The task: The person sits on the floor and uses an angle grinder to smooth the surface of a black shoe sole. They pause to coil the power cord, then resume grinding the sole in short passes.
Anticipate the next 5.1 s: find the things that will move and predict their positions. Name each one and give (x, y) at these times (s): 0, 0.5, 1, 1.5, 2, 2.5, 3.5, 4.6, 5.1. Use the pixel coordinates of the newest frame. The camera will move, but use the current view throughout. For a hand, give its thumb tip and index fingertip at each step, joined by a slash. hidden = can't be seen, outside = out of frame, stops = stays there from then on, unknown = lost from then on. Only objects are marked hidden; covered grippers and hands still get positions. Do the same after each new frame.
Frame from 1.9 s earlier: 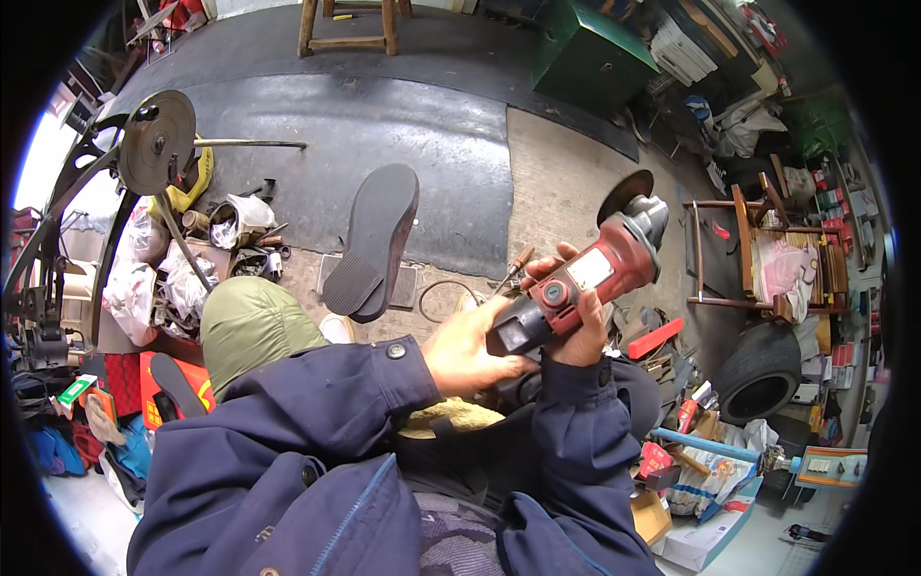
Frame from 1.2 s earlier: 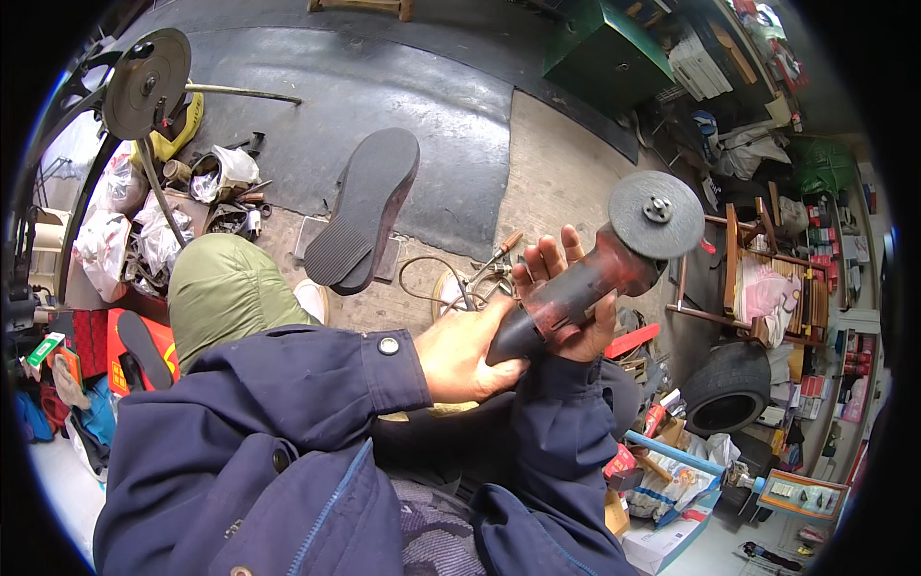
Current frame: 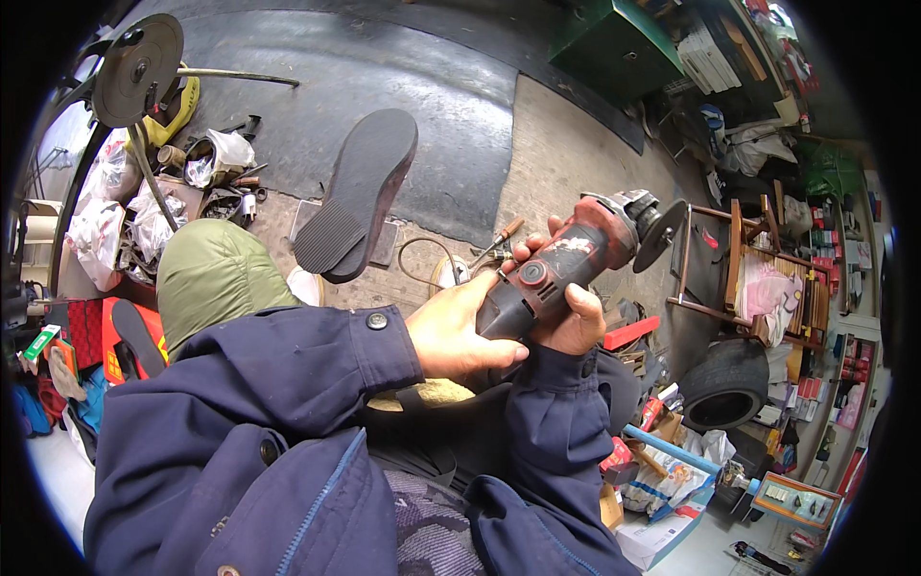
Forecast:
red and black angle grinder: (576, 262) (573, 264) (568, 269) (594, 270) (586, 283) (602, 289) (705, 331) (646, 277) (572, 276)
brown power cord: (427, 262) (427, 262) (427, 262) (427, 262) (427, 262) (427, 262) (517, 337) (534, 290) (496, 284)
left hand: (520, 355)/(510, 281) (500, 343)/(489, 283) (517, 349)/(512, 322) (519, 359)/(519, 371) (517, 368)/(507, 350) (517, 344)/(499, 336) (485, 375)/(480, 367) (481, 313)/(488, 320) (462, 293)/(462, 311)
right hand: (578, 291)/(558, 222) (586, 266)/(556, 227) (596, 268)/(548, 238) (605, 282)/(564, 238) (609, 290)/(567, 237) (619, 270)/(595, 252) (743, 348)/(735, 300) (657, 256)/(653, 258) (553, 287)/(552, 292)

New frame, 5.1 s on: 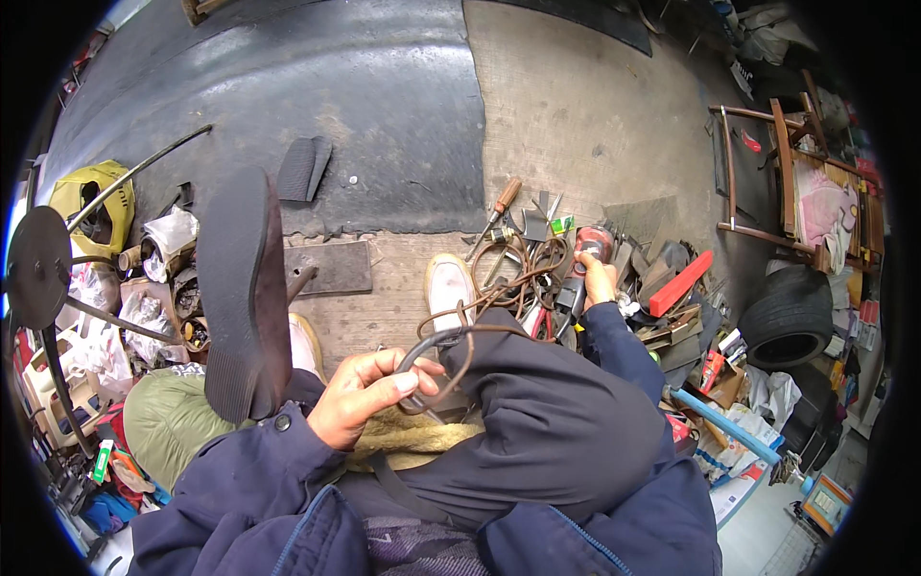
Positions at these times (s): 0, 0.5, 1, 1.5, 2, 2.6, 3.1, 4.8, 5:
brown power cord: (468, 334) (479, 310) (502, 294) (542, 296) (600, 332) (572, 332) (543, 352) (729, 457) (729, 453)
left hand: (413, 377)/(425, 387) (436, 375)/(452, 345) (452, 338)/(465, 311) (509, 334)/(501, 278) (565, 276)/(578, 248) (564, 285)/(569, 255) (531, 257)/(551, 236) (554, 317)/(556, 321) (578, 401)/(579, 395)
right hand: (577, 254)/(578, 258) (564, 255)/(592, 259) (569, 250)/(593, 257) (570, 251)/(598, 251) (554, 304)/(565, 302) (546, 324)/(555, 335) (520, 383)/(529, 380) (715, 436)/(685, 443) (650, 448)/(624, 444)

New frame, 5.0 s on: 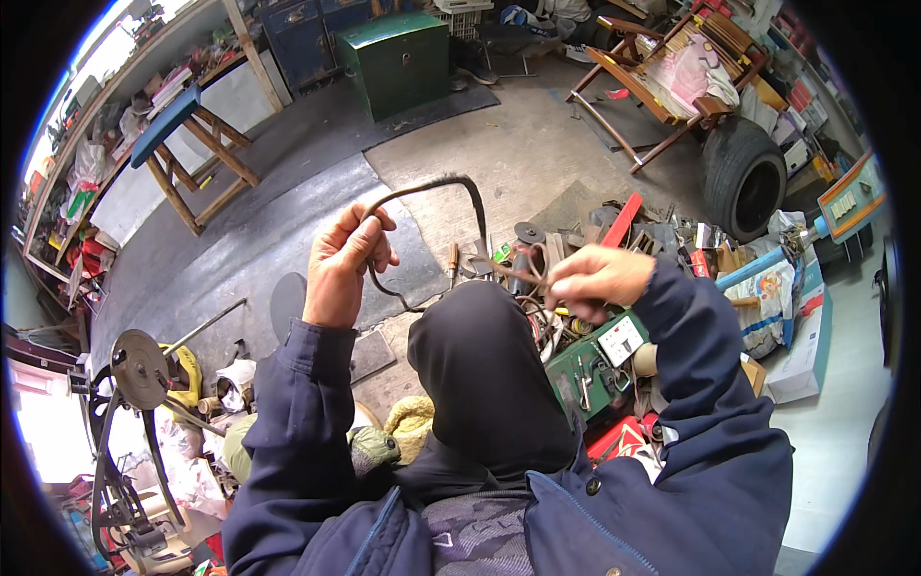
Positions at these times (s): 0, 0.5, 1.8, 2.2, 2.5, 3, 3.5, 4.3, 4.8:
brown power cord: (475, 202) (552, 57) (548, 38) (694, 66) (505, 0) (497, 47) (514, 126) (460, 285) (391, 109)
left hand: (375, 219)/(391, 227) (423, 244)/(430, 241) (251, 126)/(292, 102) (203, 95)/(251, 87) (197, 89)/(234, 73) (269, 150)/(277, 154) (245, 84)/(265, 88) (212, 29)/(253, 34) (139, 124)/(162, 129)
right hand: (559, 284)/(553, 303) (700, 72)/(699, 60) (722, 91)/(703, 98) unknown

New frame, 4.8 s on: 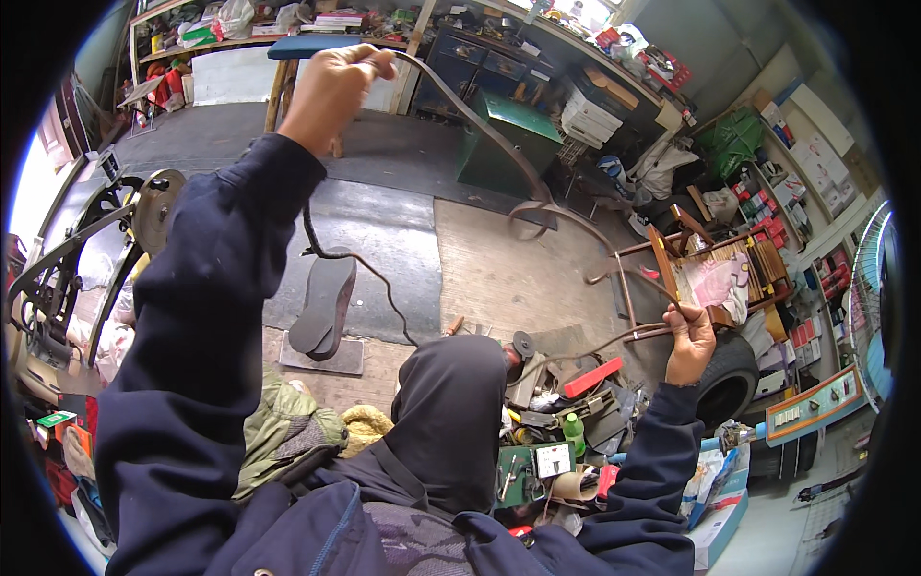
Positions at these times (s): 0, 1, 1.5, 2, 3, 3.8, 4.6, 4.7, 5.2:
brown power cord: (540, 202) (610, 182) (599, 155) (533, 248) (575, 307) (603, 310) (612, 394) (617, 394) (674, 302)
left hand: (390, 51)/(396, 71) (509, 66)/(506, 80) (259, 23)/(271, 21) (224, 43)/(231, 49) (664, 209)/(675, 212) (581, 170)/(595, 182) (521, 412)/(524, 409) (516, 413)/(519, 411) (542, 355)/(535, 355)
right hand: (674, 313)/(678, 310) (616, 226)/(606, 238) (710, 292)/(708, 302) (697, 325)/(693, 336) (557, 349)/(558, 316) (556, 350)/(544, 351) (705, 379)/(697, 376) (734, 372)/(724, 366) (781, 368)/(778, 360)

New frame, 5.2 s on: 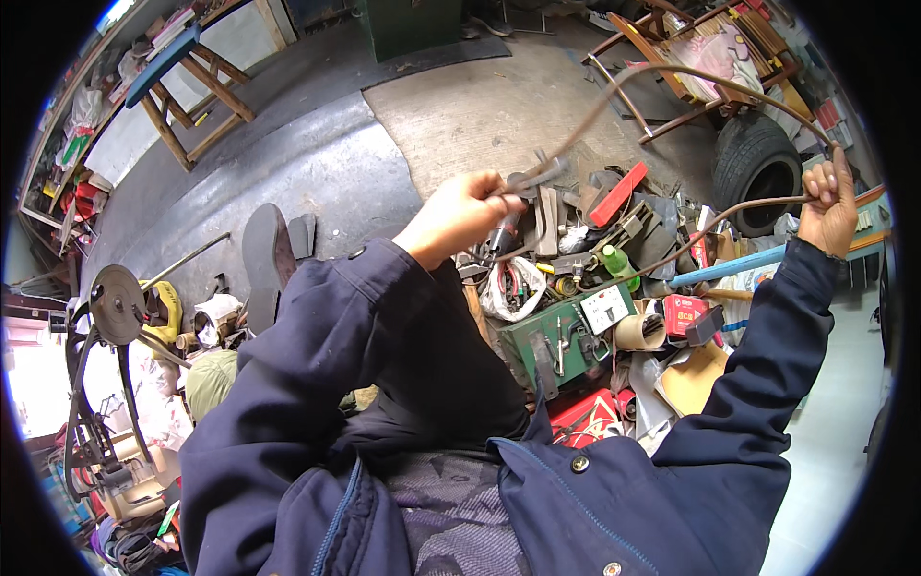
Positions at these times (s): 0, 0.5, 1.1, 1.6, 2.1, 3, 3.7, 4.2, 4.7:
brown power cord: (662, 72) (589, 162) (549, 204) (566, 195) (545, 213) (531, 197) (546, 175) (501, 138) (462, 101)
left hand: (515, 202)/(508, 205) (476, 151)/(489, 175) (535, 208)/(530, 226) (530, 197)/(532, 211) (525, 150)/(536, 182) (517, 174)/(517, 195) (501, 181)/(496, 188) (456, 112)/(468, 136) (420, 95)/(436, 116)
right hand: (841, 155)/(832, 143) (704, 198)/(689, 190) (587, 213)/(583, 190) (632, 206)/(631, 204) (562, 220)/(554, 220) (558, 201)/(562, 177) (617, 186)/(619, 182) (535, 223)/(526, 228) (532, 213)/(533, 195)

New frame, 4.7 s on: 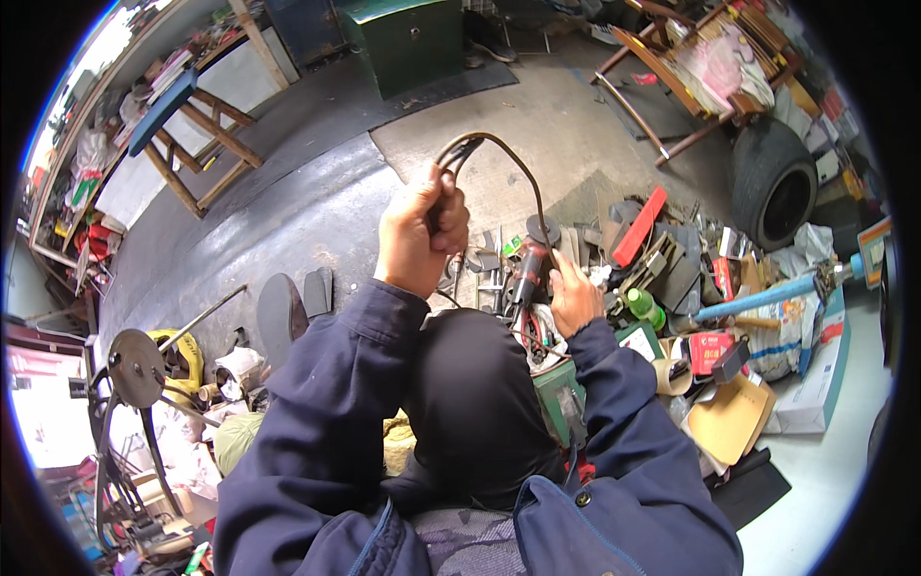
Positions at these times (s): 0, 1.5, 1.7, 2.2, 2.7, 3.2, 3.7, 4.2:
brown power cord: (475, 158) (461, 182) (478, 197) (516, 276) (513, 237) (578, 244) (577, 306) (550, 311)
left hand: (429, 165)/(448, 189) (435, 163)/(453, 183) (478, 191)/(487, 191) (505, 227)/(507, 272) (483, 226)/(485, 218) (562, 259)/(554, 256) (566, 247)/(568, 294) (543, 257)/(525, 301)
right hand: (555, 271)/(556, 249) (476, 301)/(468, 290) (487, 314)/(480, 304) (525, 228)/(523, 224) (559, 217)/(544, 239) (668, 202)/(617, 228) (629, 257)/(593, 285) (654, 291)/(630, 298)

